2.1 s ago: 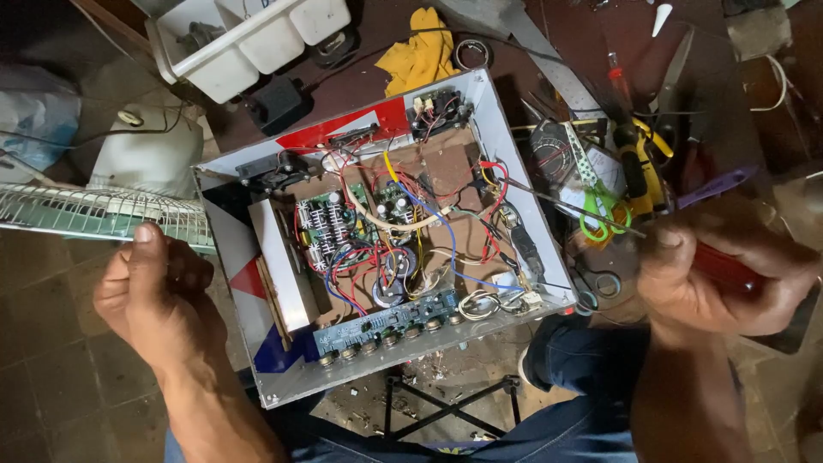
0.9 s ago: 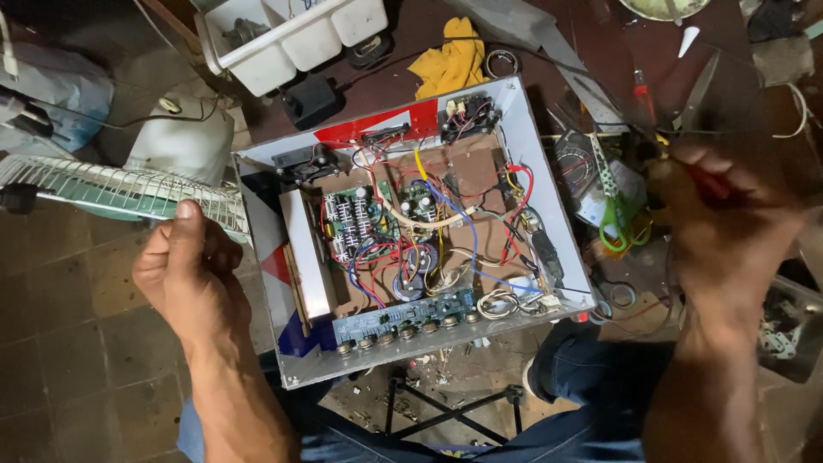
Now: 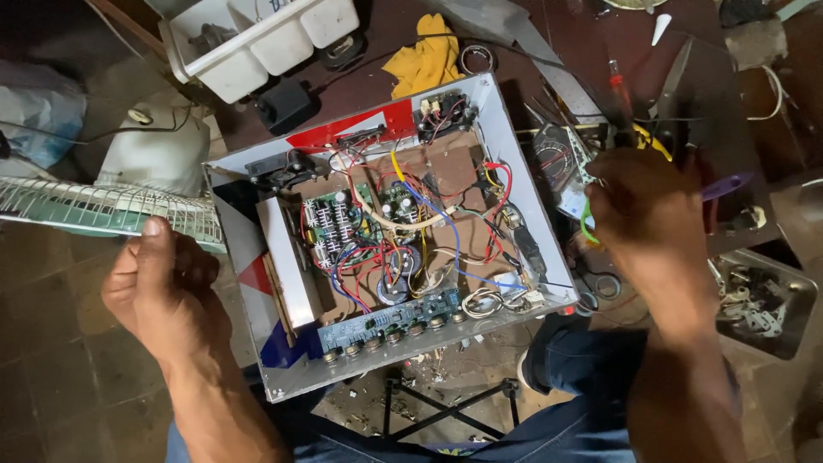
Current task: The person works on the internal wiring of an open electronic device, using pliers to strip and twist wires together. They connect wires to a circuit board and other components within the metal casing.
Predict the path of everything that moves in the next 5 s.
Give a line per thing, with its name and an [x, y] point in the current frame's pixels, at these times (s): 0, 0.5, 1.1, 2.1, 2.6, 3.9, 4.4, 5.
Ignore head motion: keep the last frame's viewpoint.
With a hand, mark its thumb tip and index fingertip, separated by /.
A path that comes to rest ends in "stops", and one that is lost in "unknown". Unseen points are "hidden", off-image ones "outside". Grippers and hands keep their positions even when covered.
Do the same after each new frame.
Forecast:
left hand: [159, 227]/[172, 283] [159, 228]/[172, 284] [159, 227]/[173, 283] [154, 227]/[166, 290] [139, 233]/[156, 289] [145, 232]/[163, 292] [148, 230]/[164, 293] [191, 213]/[200, 273]
right hand: [595, 190]/[588, 177] [591, 193]/[583, 172] [589, 191]/[582, 174] [546, 171]/[550, 161] [515, 183]/[515, 162] [508, 185]/[507, 172] [512, 176]/[514, 163] [593, 166]/[591, 152]

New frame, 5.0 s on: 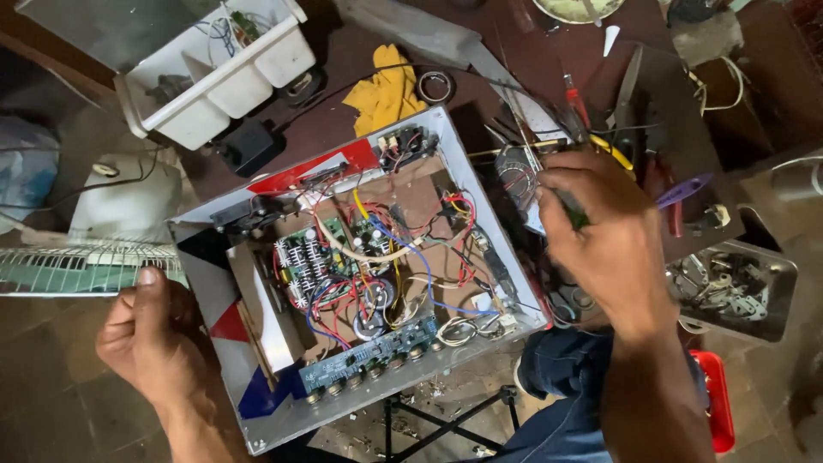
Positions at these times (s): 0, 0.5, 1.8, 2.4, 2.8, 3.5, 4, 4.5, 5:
blue wire: [430, 277] [430, 277] [430, 277] [430, 277] [430, 277] [412, 249] [422, 275] [422, 271] [423, 267]
left hand: [155, 275]/[169, 334] [157, 273]/[175, 330] [148, 271]/[161, 336] [147, 272]/[165, 332] [170, 284]/[171, 325] [439, 331]/[479, 310] [436, 348]/[465, 337] [461, 327]/[468, 312] [446, 320]/[464, 335]

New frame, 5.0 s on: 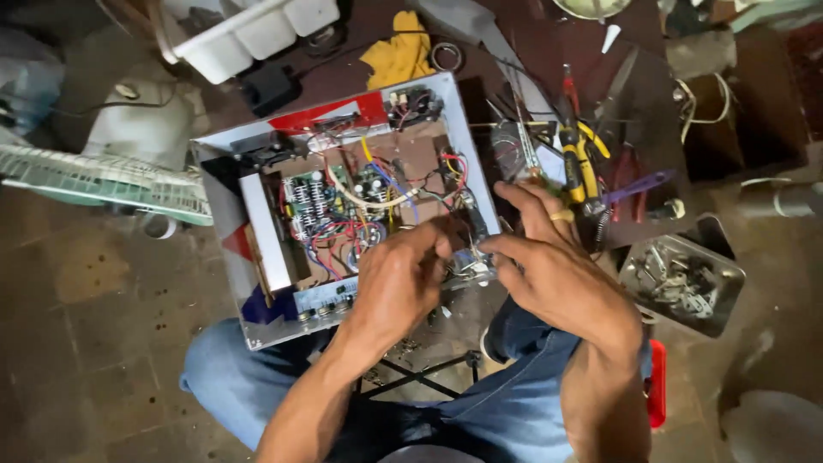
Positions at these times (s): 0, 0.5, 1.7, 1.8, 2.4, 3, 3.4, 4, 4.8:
blue wire: [415, 212] [417, 213] [467, 235] [467, 235] [469, 228] [472, 234] [462, 236] [449, 225] [434, 243]
left hand: [429, 258]/[443, 270] [428, 264]/[446, 263] [453, 274]/[465, 273] [472, 270]/[465, 268] [466, 271]/[463, 256] [465, 268]/[460, 255] [461, 254]/[459, 242] [447, 275]/[444, 234] [440, 268]/[427, 243]
right hand: [501, 265]/[482, 250] [501, 263]/[482, 258] [484, 252]/[486, 257] [485, 254]/[486, 260] [485, 252]/[483, 259] [489, 262]/[490, 263] [482, 278]/[480, 278] [486, 266]/[468, 264] [521, 269]/[513, 292]

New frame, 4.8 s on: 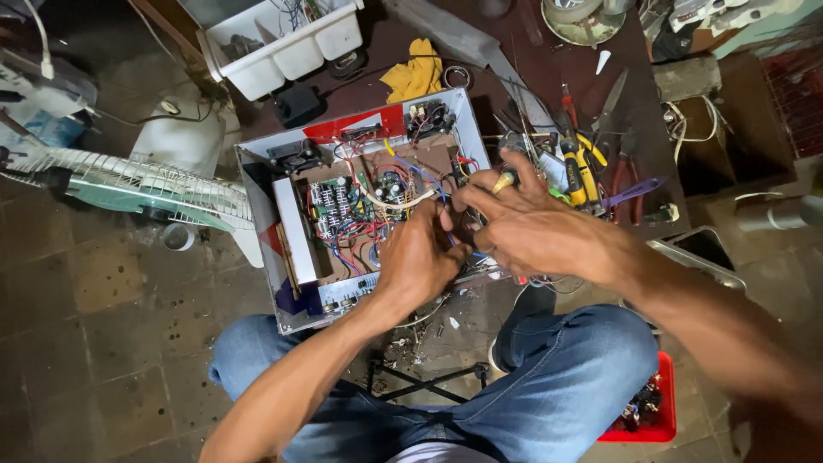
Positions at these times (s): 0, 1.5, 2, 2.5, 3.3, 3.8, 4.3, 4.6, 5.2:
blue wire: [450, 231] [467, 213] [471, 209] [475, 236] [454, 241] [465, 243] [463, 218] [466, 223] [480, 216]
left hand: [455, 257]/[443, 233] [482, 265]/[455, 204] [482, 272]/[463, 200] [466, 264]/[473, 193] [477, 249]/[460, 200] [469, 249]/[469, 238] [481, 227]/[475, 214] [462, 239]/[443, 190] [491, 276]/[455, 197]
right hand: [529, 254]/[522, 274] [483, 222]/[489, 218] [493, 224]/[501, 223] [496, 249]/[496, 250] [500, 255]/[485, 251] [513, 258]/[496, 257] [497, 258]/[492, 258] [482, 244]/[485, 233] [493, 230]/[502, 233]

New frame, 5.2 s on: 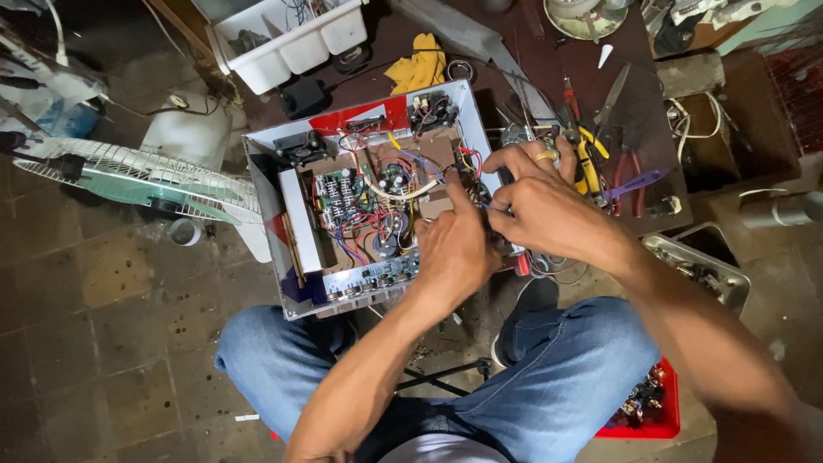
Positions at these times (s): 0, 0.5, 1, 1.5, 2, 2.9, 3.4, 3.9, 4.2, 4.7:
blue wire: [481, 206] [490, 208] [473, 224] [465, 225] [458, 229] [473, 192] [475, 203] [482, 202] [488, 214] [467, 223]
left hand: [491, 264]/[456, 187] [484, 264]/[474, 208] [475, 248]/[467, 195] [495, 244]/[460, 188] [480, 248]/[462, 197] [474, 198]/[456, 177] [484, 230]/[457, 185] [484, 262]/[459, 188] [472, 257]/[463, 186] [471, 243]/[456, 182]
right hand: [493, 219]/[502, 223] [504, 223]/[510, 223] [494, 241]/[496, 245] [513, 241]/[496, 241] [500, 248]/[481, 246] [487, 237]/[492, 223] [495, 219]/[500, 215] [496, 213]/[503, 212] [501, 231]/[513, 233] [513, 229]/[497, 233]

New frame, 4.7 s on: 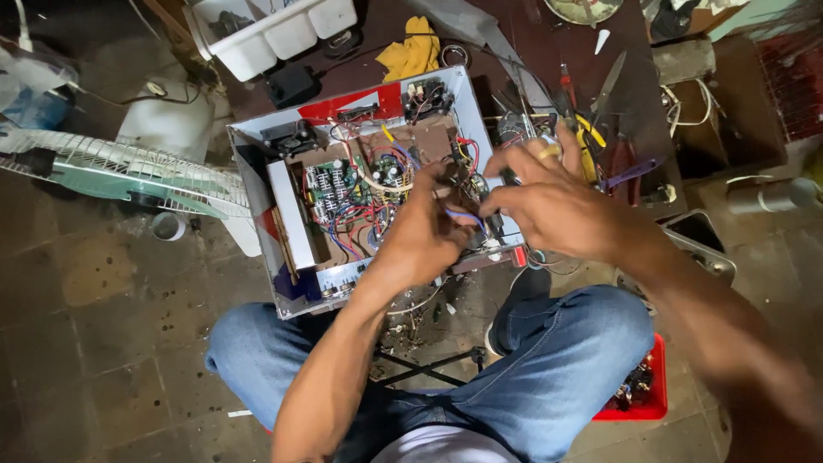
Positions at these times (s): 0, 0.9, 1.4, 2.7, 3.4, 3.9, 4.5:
blue wire: [464, 216] [458, 205] [469, 202] [474, 224] [449, 212] [464, 238] [471, 237]
left hand: [470, 237]/[453, 174] [469, 213]/[470, 209] [465, 211]/[477, 184] [477, 241]/[463, 202] [479, 220]/[468, 208] [449, 226]/[445, 218] [468, 234]/[466, 228]
right hand: [512, 222]/[495, 226] [512, 238]/[505, 236] [495, 213]/[488, 199] [491, 241]/[480, 214] [509, 237]/[491, 235] [510, 232]/[502, 231] [511, 233]/[502, 228]

